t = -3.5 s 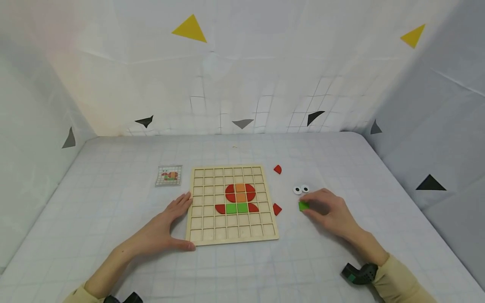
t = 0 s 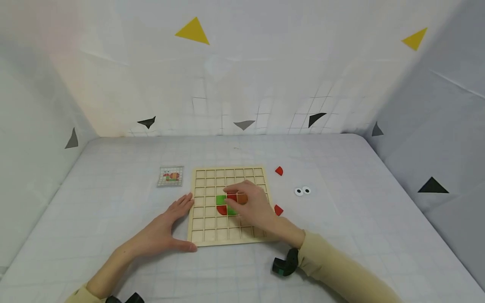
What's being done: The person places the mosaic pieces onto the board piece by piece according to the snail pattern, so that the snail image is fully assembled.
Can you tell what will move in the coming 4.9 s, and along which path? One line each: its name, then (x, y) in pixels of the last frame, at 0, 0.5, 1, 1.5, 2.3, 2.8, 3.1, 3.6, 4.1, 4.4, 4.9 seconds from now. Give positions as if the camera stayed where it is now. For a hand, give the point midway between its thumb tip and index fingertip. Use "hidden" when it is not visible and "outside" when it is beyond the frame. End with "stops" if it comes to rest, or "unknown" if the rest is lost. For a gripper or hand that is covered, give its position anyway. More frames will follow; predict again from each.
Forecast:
red quarter-circle tile: (278, 210) (278, 210) (277, 210) (279, 204) (278, 203) (279, 203) (271, 199) (239, 195) (222, 190) stops
right hand: (230, 197) (276, 201) (284, 208) (285, 204) (284, 204) (283, 204) (276, 201) (242, 195) (225, 191) stops

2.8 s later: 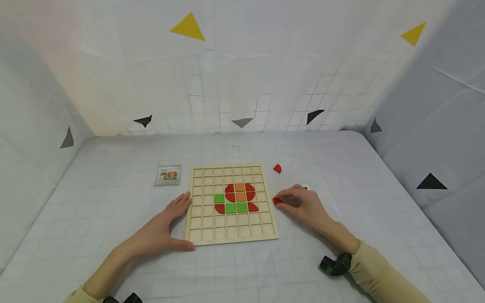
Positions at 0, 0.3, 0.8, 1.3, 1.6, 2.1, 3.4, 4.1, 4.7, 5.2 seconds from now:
red quarter-circle tile: (277, 201) (269, 198) (237, 194) (220, 189) stops
red quarter-circle tile: (277, 168) (277, 168) (277, 168) (277, 168) (277, 168) (277, 168) (277, 168) (278, 171) (276, 175) (270, 176)
right hand: (282, 203) (274, 199) (240, 194) (223, 189) (221, 189) (222, 188) (284, 169) (284, 170) (285, 171) (277, 175)

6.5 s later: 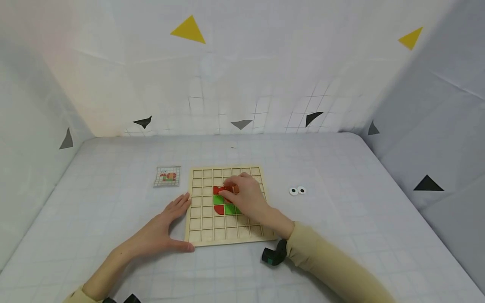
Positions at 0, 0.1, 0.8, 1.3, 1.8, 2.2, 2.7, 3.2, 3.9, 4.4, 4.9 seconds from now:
red quarter-circle tile: (222, 190) (214, 191) (208, 191) stops
round white eye tile: (293, 191) (293, 191) (293, 191) (293, 191) (293, 191) (293, 191) (293, 190) (293, 190) (259, 190) (224, 178) (217, 179)
right hand: (226, 189) (220, 190) (213, 190) (213, 189) (232, 192) (276, 188) (299, 190) (298, 190) (264, 191) (228, 178) (221, 179)

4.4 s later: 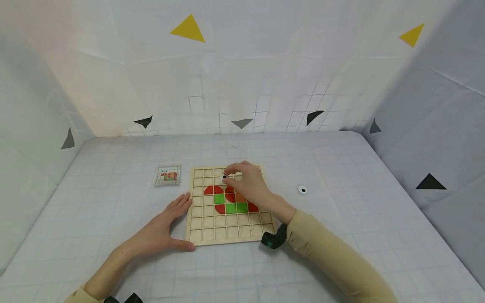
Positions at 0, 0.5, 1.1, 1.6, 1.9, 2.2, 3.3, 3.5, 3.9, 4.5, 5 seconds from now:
round white eye tile: (302, 190) (302, 190) (302, 190) (302, 190) (302, 190) (302, 190) (301, 191) (300, 190) (299, 191) (245, 180) (210, 178)
right hand: (229, 177) (222, 179) (222, 180) (251, 180) (283, 184) (305, 187) (306, 190) (306, 189) (305, 190) (250, 180) (214, 178)

